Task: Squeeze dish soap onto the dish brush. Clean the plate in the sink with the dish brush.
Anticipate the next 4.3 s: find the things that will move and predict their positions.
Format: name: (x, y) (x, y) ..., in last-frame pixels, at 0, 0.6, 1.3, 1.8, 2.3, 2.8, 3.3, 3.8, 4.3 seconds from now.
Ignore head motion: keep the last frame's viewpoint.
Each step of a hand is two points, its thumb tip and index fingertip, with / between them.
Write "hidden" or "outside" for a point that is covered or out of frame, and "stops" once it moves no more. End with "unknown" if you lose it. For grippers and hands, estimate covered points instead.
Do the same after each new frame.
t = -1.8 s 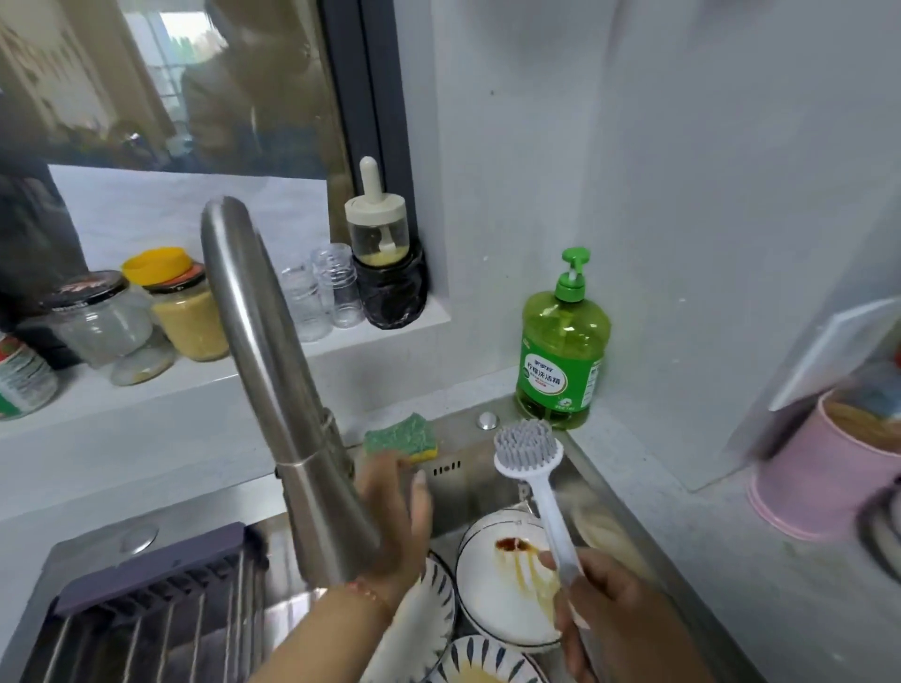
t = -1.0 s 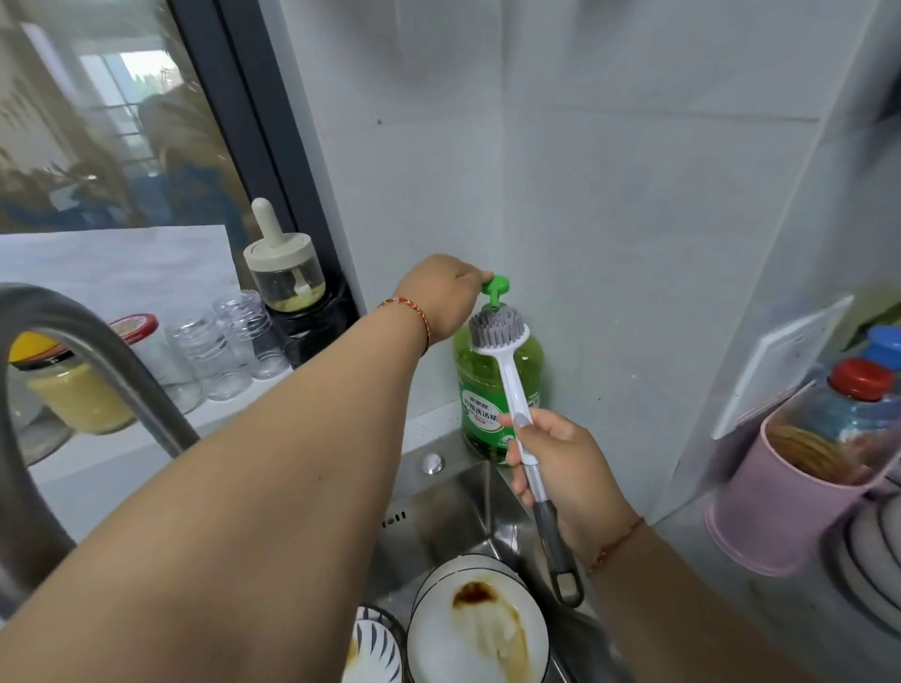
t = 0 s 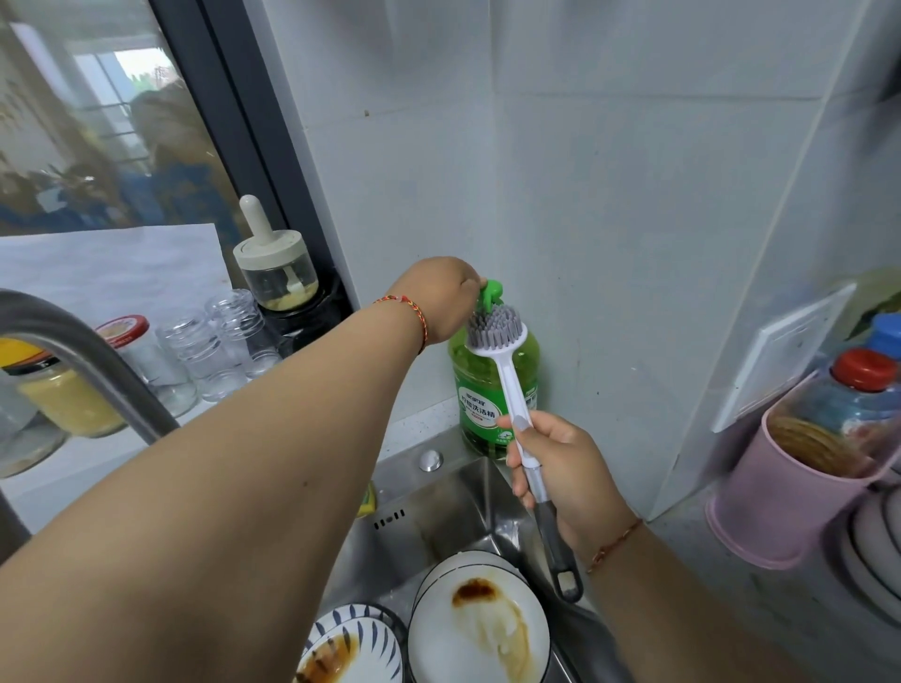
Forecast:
white dish brush with grey handle: (524, 430) (519, 430) (526, 436) (502, 656) outside outside outside outside outside
small white plate with blue petal rim: (346, 655) (346, 655) (346, 655) (346, 655) outside outside outside outside outside
left hand: (464, 278)/(469, 297) (458, 272)/(466, 294) (461, 257)/(475, 246) outside outside outside outside outside outside
right hand: (514, 422)/(493, 419) (509, 422)/(489, 417) (521, 435)/(498, 433) (506, 646)/(474, 658) outside outside outside outside outside

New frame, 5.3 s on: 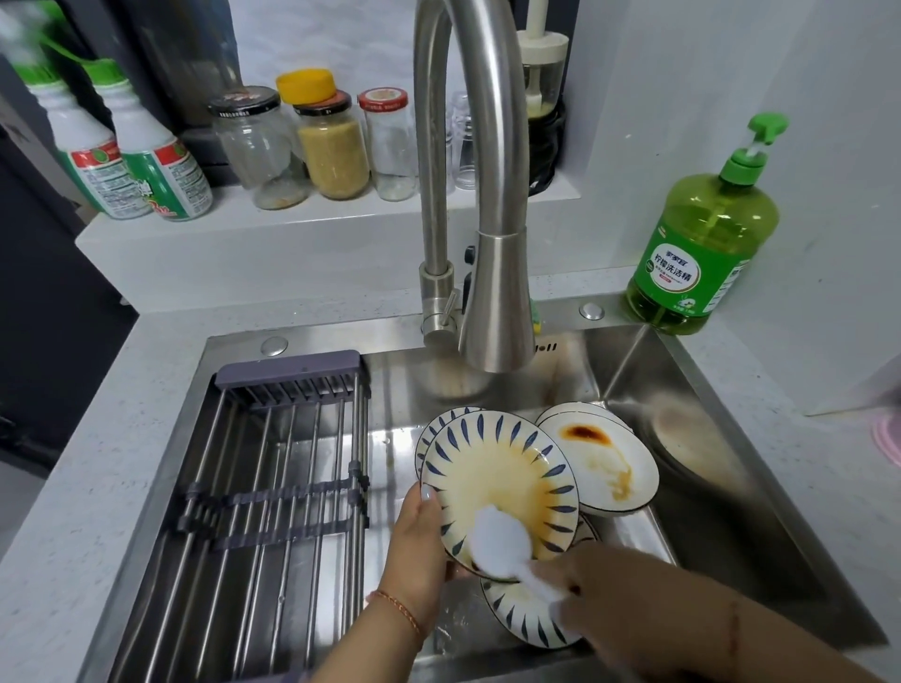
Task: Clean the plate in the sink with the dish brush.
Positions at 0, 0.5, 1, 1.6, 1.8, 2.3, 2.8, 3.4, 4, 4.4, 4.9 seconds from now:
white dish brush with grey handle: (546, 589) (561, 560) (577, 521) (576, 564) (510, 536) (518, 565) (616, 478) (595, 476) (575, 501) (541, 495) (566, 484)
small white plate with blue petal rim: (500, 491) (493, 481) (495, 481) (496, 482) (514, 483) (505, 475) (482, 479) (500, 471) (466, 467) (472, 487) (473, 486)
left hand: (435, 489)/(459, 482) (429, 476)/(454, 472) (427, 471)/(454, 466) (424, 464)/(456, 466) (432, 472)/(465, 480) (440, 477)/(462, 476) (415, 474)/(439, 470) (469, 498)/(453, 453) (470, 500)/(459, 489) (483, 504)/(463, 482) (481, 504)/(459, 479)
right hand: (548, 582)/(520, 546) (569, 558)/(538, 536) (580, 522)/(556, 493) (573, 554)/(542, 517) (505, 527)/(483, 475) (515, 555)/(491, 510) (580, 486)/(608, 484) (554, 492)/(567, 488) (581, 482)/(553, 474) (550, 500)/(513, 473) (570, 474)/(528, 452)

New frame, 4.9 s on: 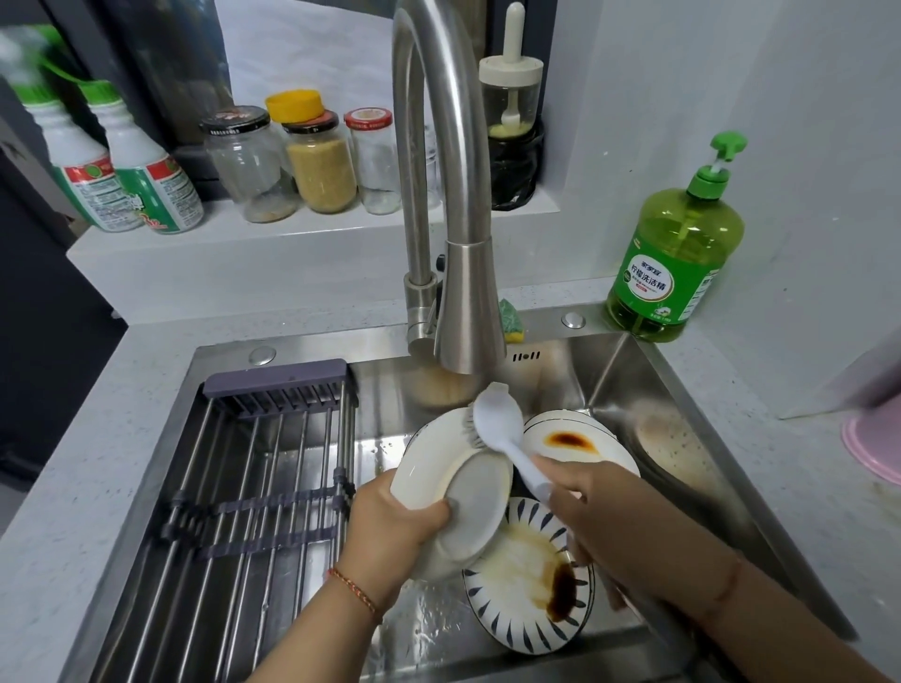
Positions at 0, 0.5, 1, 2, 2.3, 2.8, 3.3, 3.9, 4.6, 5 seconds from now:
white dish brush with grey handle: (538, 483) (504, 490) (471, 508) (559, 456) (552, 438) (537, 436) (465, 509) (475, 494) (527, 481) (512, 455)
small white plate with blue petal rim: (453, 490) (443, 496) (446, 493) (462, 503) (458, 489) (454, 479) (434, 455) (415, 467) (433, 455) (436, 526)
left hand: (459, 506)/(438, 482) (447, 509)/(432, 493) (448, 508)/(438, 490) (443, 492)/(443, 470) (435, 477)/(451, 465) (442, 489)/(431, 455) (430, 479)/(420, 450) (418, 490)/(403, 475) (422, 487)/(405, 445) (427, 518)/(413, 476)
right hand: (541, 474)/(502, 453) (511, 484)/(483, 474) (474, 502)/(443, 466) (502, 466)/(532, 452) (509, 463)/(519, 431) (500, 459)/(505, 417) (455, 488)/(461, 410) (473, 501)/(453, 427) (466, 483)/(495, 493) (460, 522)/(489, 455)

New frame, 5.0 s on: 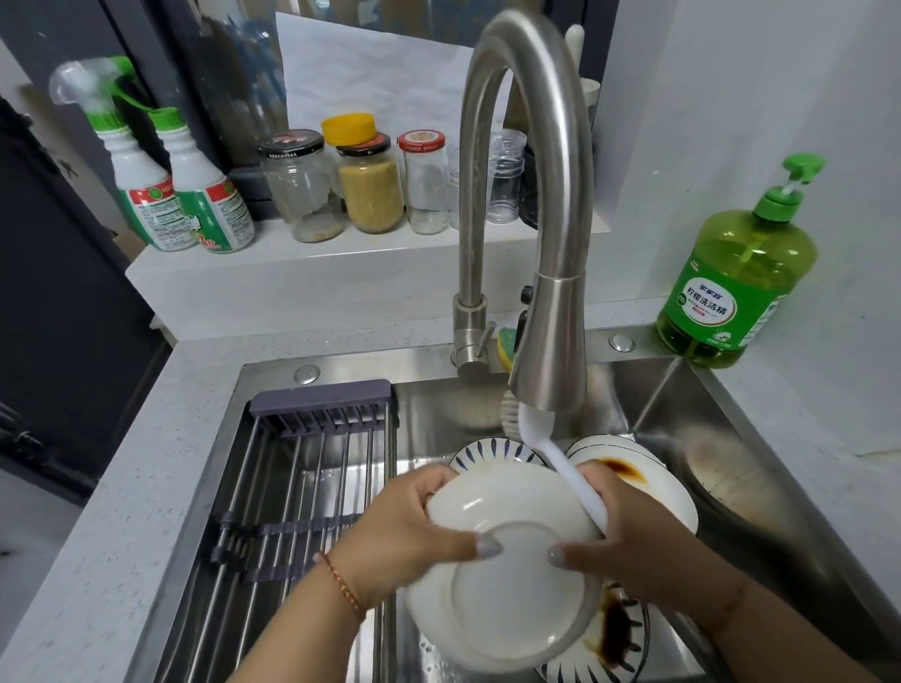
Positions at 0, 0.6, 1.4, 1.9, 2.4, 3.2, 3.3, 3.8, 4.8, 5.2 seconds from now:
white dish brush with grey handle: (584, 493) (566, 521) (559, 522) (522, 555) (595, 523) (615, 453) (624, 478) (548, 517) (544, 517) (560, 552)
small white plate with blue petal rim: (504, 566) (474, 497) (480, 495) (492, 495) (493, 487) (474, 490) (457, 480) (452, 502) (442, 499) (371, 429)
left hand: (494, 557)/(474, 509) (477, 515)/(456, 491) (481, 520)/(463, 501) (485, 522)/(464, 501) (484, 530)/(454, 476) (465, 522)/(438, 466) (453, 513)/(421, 460) (456, 532)/(423, 482) (438, 529)/(408, 476) (364, 434)/(347, 408)
right hand: (535, 565)/(555, 490) (565, 530)/(534, 474) (566, 508)/(534, 456) (514, 548)/(490, 464) (531, 519)/(556, 559) (595, 464)/(584, 435) (613, 485)/(587, 467) (547, 494)/(521, 454) (540, 520)/(498, 498) (543, 556)/(523, 528)

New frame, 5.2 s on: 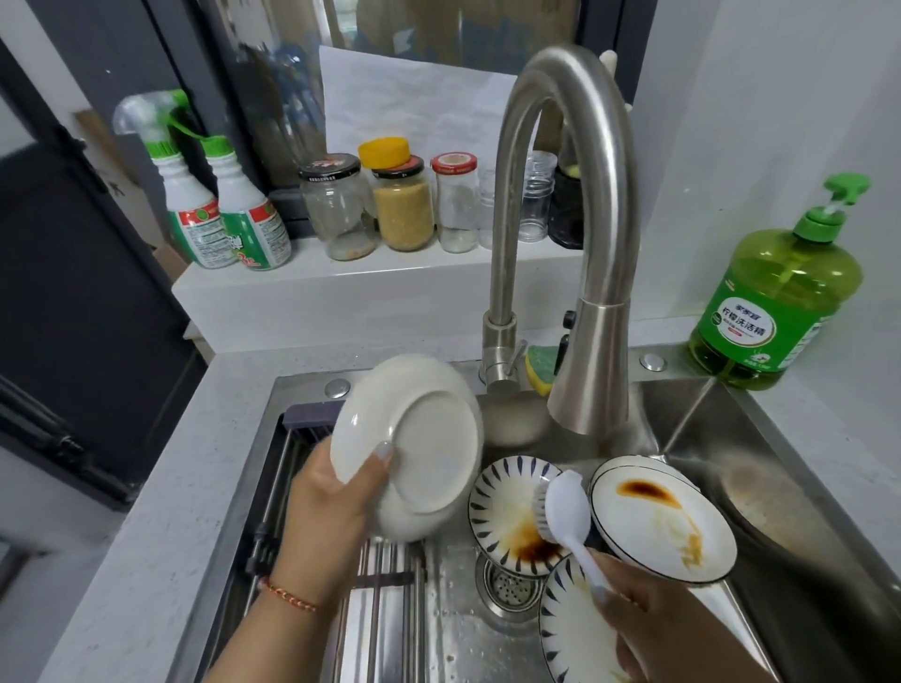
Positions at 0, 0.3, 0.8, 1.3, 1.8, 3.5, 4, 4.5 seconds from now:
white dish brush with grey handle: (595, 577) hidden hidden hidden hidden (655, 652) (576, 662) (593, 667)
small white plate with blue petal rim: (408, 446) hidden hidden hidden hidden (407, 370) stops
small white plate with blue petal rim: (517, 514) (517, 514) (517, 514) (517, 514) (517, 514) (567, 604) (559, 573) (554, 555)

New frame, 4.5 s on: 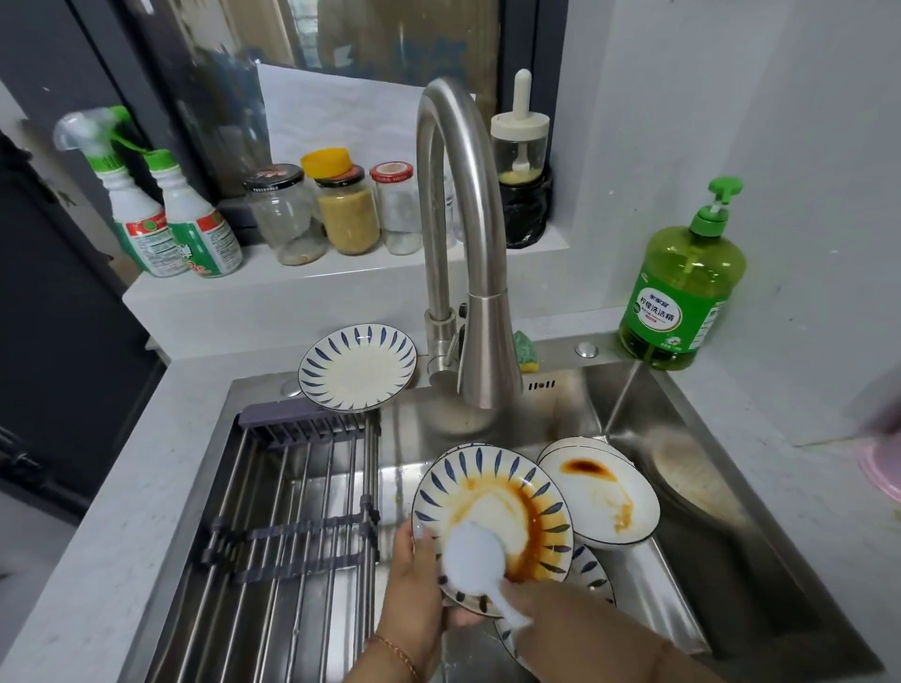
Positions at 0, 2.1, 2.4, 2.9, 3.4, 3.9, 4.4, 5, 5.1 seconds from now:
white dish brush with grey handle: (510, 614) (479, 588) (545, 569) (542, 557) (585, 505) (583, 553) (571, 550) (478, 587) (515, 540)
small white plate with blue petal rim: (493, 528) (487, 524) (462, 514) (467, 522) (472, 532) (489, 531) (478, 537) (475, 520) (464, 538)
left hand: (422, 520)/(441, 520) (406, 507)/(421, 501) (395, 496)/(410, 489) (397, 516)/(412, 507) (399, 525)/(419, 523) (396, 514)/(431, 522) (485, 607)/(493, 584) (468, 555)/(454, 514) (465, 555)/(452, 523)
right hand: (514, 581)/(491, 554) (486, 563)/(457, 514) (552, 562)/(532, 531) (555, 560)/(538, 521) (564, 521)/(579, 488) (551, 546)/(560, 560) (527, 536)/(540, 563) (488, 562)/(469, 500) (527, 528)/(505, 478)

